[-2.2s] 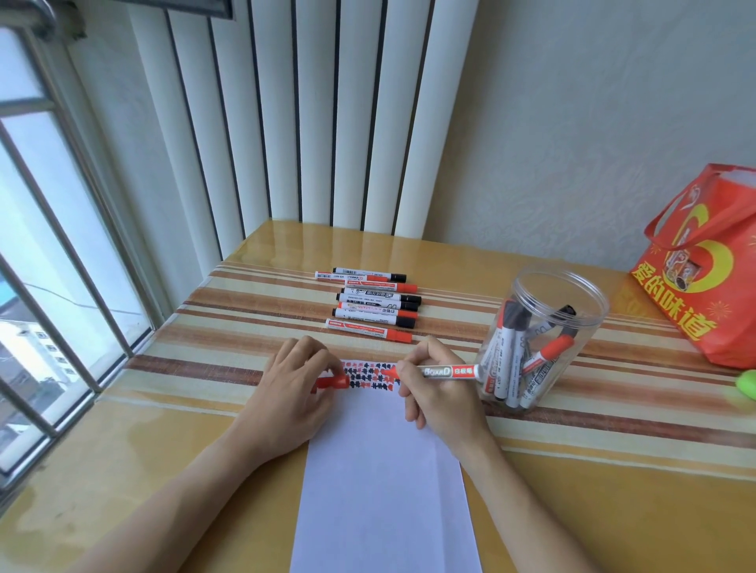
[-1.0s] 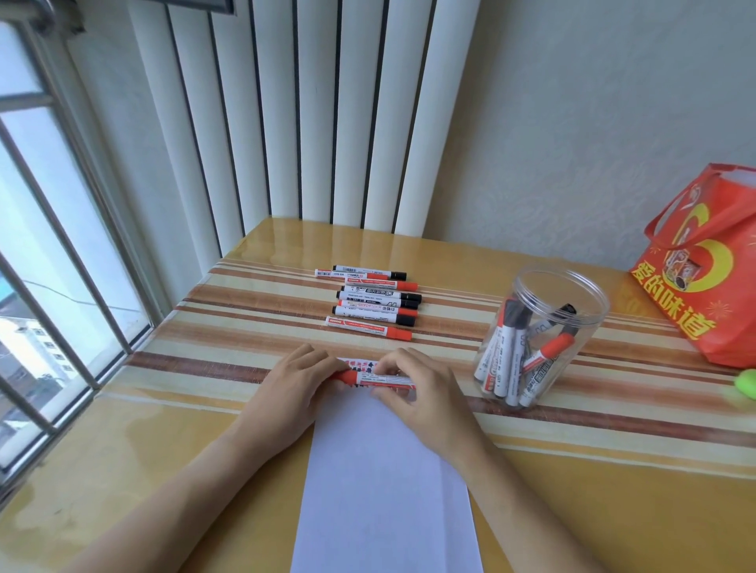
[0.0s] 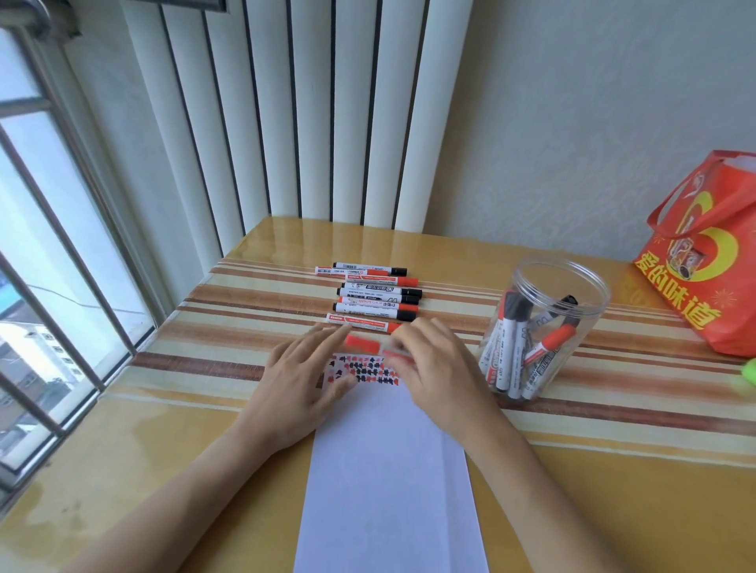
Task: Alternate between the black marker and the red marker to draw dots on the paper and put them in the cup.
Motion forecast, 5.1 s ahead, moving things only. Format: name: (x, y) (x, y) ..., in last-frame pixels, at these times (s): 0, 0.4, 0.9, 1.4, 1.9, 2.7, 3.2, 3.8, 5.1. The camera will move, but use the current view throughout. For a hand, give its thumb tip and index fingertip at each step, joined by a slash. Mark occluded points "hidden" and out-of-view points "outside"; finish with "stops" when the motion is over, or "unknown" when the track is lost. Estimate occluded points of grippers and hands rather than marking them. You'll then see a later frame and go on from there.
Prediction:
red-capped white marker: (385, 350) (573, 227) (518, 357) stops
red-capped marker with red label: (369, 324) (369, 324) (369, 324) (369, 324) (359, 332) (371, 373) (369, 382) (421, 367) (445, 366)
left hand: (351, 373)/(349, 327) (346, 380)/(351, 346) (347, 380)/(351, 346) (346, 379)/(352, 347) (346, 375)/(355, 345) (342, 367)/(341, 380) (344, 369)/(334, 388) (355, 385)/(356, 341) (362, 393)/(365, 345)
right hand: (385, 352)/(397, 350) (571, 236)/(640, 169) (525, 276)/(544, 320) (428, 308)/(423, 310) (377, 335)/(377, 330) (361, 376)/(365, 370) (344, 382)/(363, 386) (425, 339)/(401, 321) (413, 367)/(426, 374)

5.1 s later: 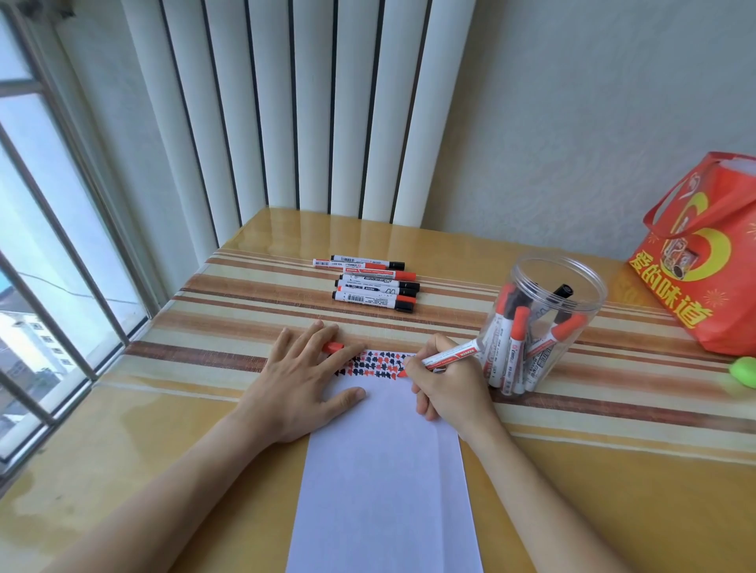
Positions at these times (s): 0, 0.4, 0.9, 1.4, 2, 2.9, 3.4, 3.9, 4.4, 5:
red-capped marker with red label: (442, 359) (441, 360) (443, 359) (446, 357) (406, 372) (382, 370) (374, 375) (376, 378) (566, 239) (532, 347)
left hand: (360, 385)/(362, 337) (360, 385)/(363, 338) (360, 385)/(362, 336) (339, 365)/(357, 334) (342, 363)/(345, 355) (329, 366)/(345, 351) (327, 370)/(342, 362) (348, 373)/(351, 366) (349, 380)/(359, 346) (349, 378)/(359, 344)
right hand: (410, 360)/(422, 367) (411, 362)/(423, 369) (412, 362)/(421, 368) (416, 361)/(424, 369) (393, 360)/(378, 358) (397, 374)/(387, 364) (369, 379)/(377, 372) (369, 381)/(377, 374) (555, 244)/(624, 181) (529, 271)/(538, 312)

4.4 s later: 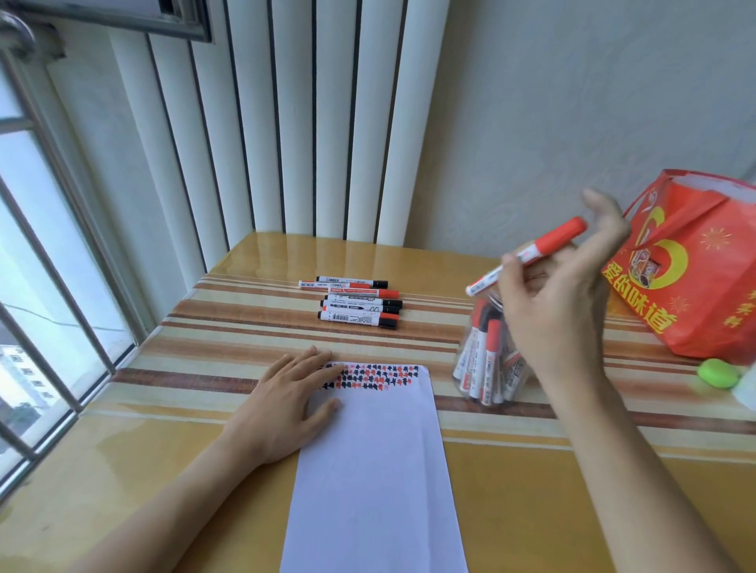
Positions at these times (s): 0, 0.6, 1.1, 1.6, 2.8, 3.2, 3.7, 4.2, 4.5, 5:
red-capped marker with red label: (526, 256) (506, 356) stops
black-capped white marker: (357, 319) (357, 319) (357, 319) (359, 324) (361, 390) (367, 388) (392, 369) (426, 356) (430, 371) (438, 374)
left hand: (334, 397)/(344, 363) (334, 395)/(344, 362) (332, 391)/(343, 358) (332, 394)/(344, 361) (337, 387)/(327, 402) (328, 379)/(328, 389) (332, 396)/(339, 376) (346, 411)/(348, 366) (351, 415)/(353, 360) (350, 413)/(348, 358)
right hand: (515, 261)/(568, 205) (496, 286)/(509, 324) (416, 309)/(413, 314) (383, 325)/(378, 319) (344, 395)/(352, 399) (358, 389)/(365, 383) (394, 376)/(381, 343) (402, 351)/(404, 361) (402, 364)/(401, 363) (405, 376)/(419, 381)

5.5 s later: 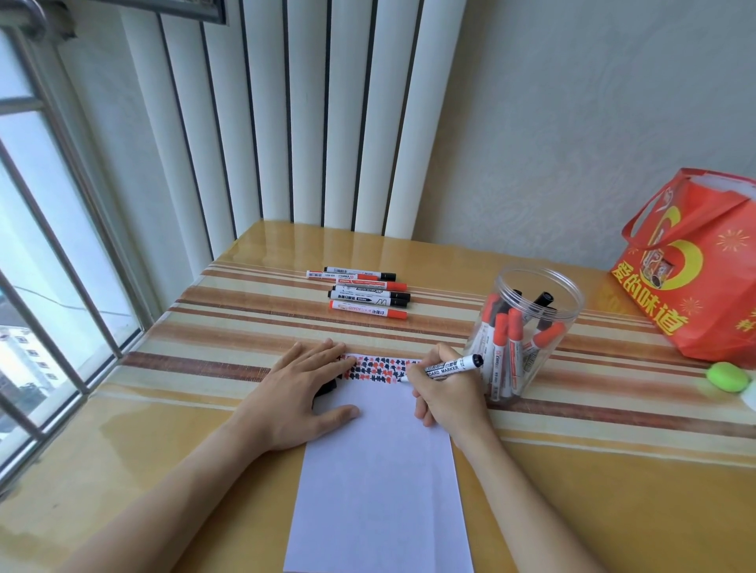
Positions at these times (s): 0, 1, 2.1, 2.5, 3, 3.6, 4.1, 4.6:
black-capped white marker: (443, 369) (445, 368) (376, 377) (371, 379) (373, 386) (549, 251) (513, 351) (513, 351)
white paper with dots: (379, 463) (379, 463) (379, 463) (388, 448) (385, 455) stops
left hand: (356, 405)/(356, 352) (341, 388)/(339, 367) (334, 381)/(341, 373) (334, 375)/(339, 374) (336, 378)/(338, 381) (347, 399)/(354, 363) stops
right hand: (412, 370)/(424, 375) (414, 370)/(426, 375) (384, 364)/(389, 360) (368, 390)/(369, 376) (359, 389)/(367, 381) (534, 258)/(610, 202) (514, 274)/(526, 319) (414, 297)/(404, 296)

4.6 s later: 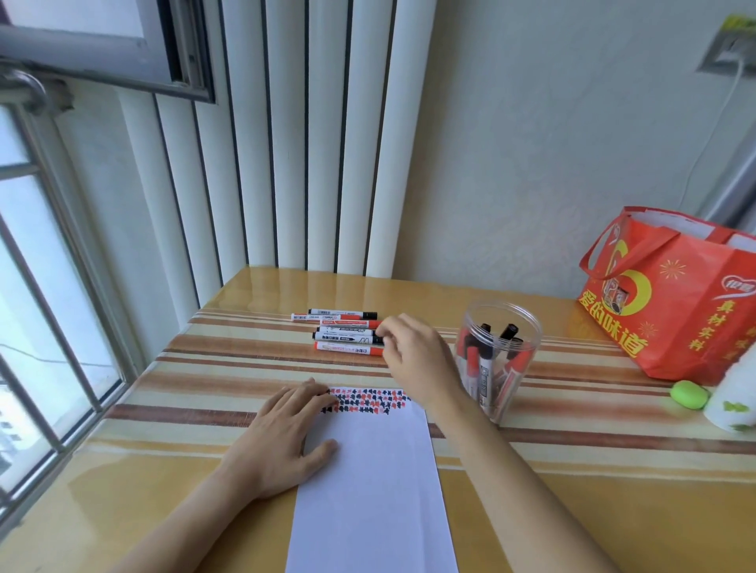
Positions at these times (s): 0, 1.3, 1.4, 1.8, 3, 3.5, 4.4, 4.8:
slim red-capped white marker: (351, 348) (357, 420) (355, 424) (349, 429) (415, 392) (425, 398) stops
left hand: (334, 438)/(337, 397) (328, 420)/(332, 418) (329, 422)/(335, 421) (315, 421)/(330, 422) (336, 433)/(332, 385) (334, 435)/(335, 397) stops
right hand: (392, 336)/(383, 335) (348, 424)/(351, 416) (338, 427)/(340, 420) (327, 434)/(341, 433) (393, 392)/(401, 397) (398, 397)/(405, 401) (398, 407)/(404, 410) (397, 405)/(405, 409)

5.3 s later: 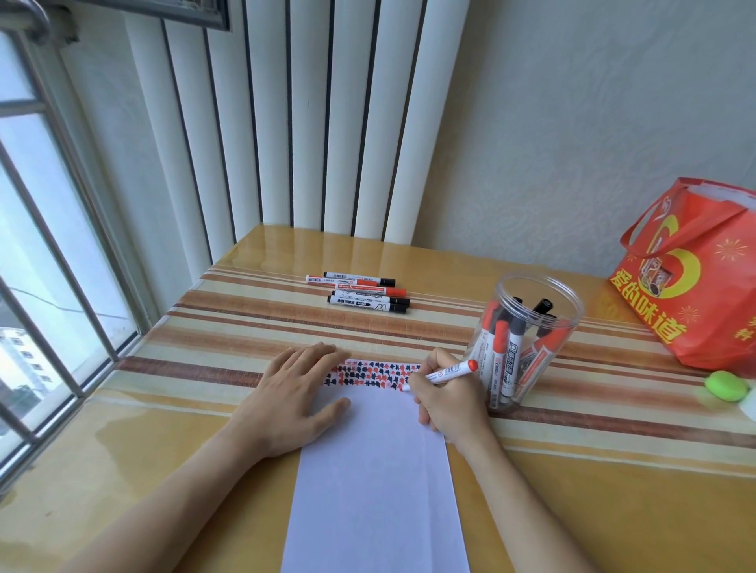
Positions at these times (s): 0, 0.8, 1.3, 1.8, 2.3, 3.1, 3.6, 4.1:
slim red-capped white marker: (442, 376) (393, 385) (374, 384) (370, 390) (370, 392) (577, 250) (547, 315) (523, 367)
left hand: (343, 395)/(348, 355) (340, 381)/(343, 379) (334, 380)/(339, 375) (335, 387)/(339, 382) (336, 388)/(342, 385) (344, 398)/(350, 363) (344, 397)/(350, 365) (343, 391)/(352, 365)
right hand: (415, 378)/(425, 384) (365, 386)/(368, 383) (387, 385)/(385, 381) (364, 394)/(376, 393) (361, 386)/(381, 402) (583, 255)/(633, 203) (516, 288)/(523, 314) (403, 312)/(393, 296)

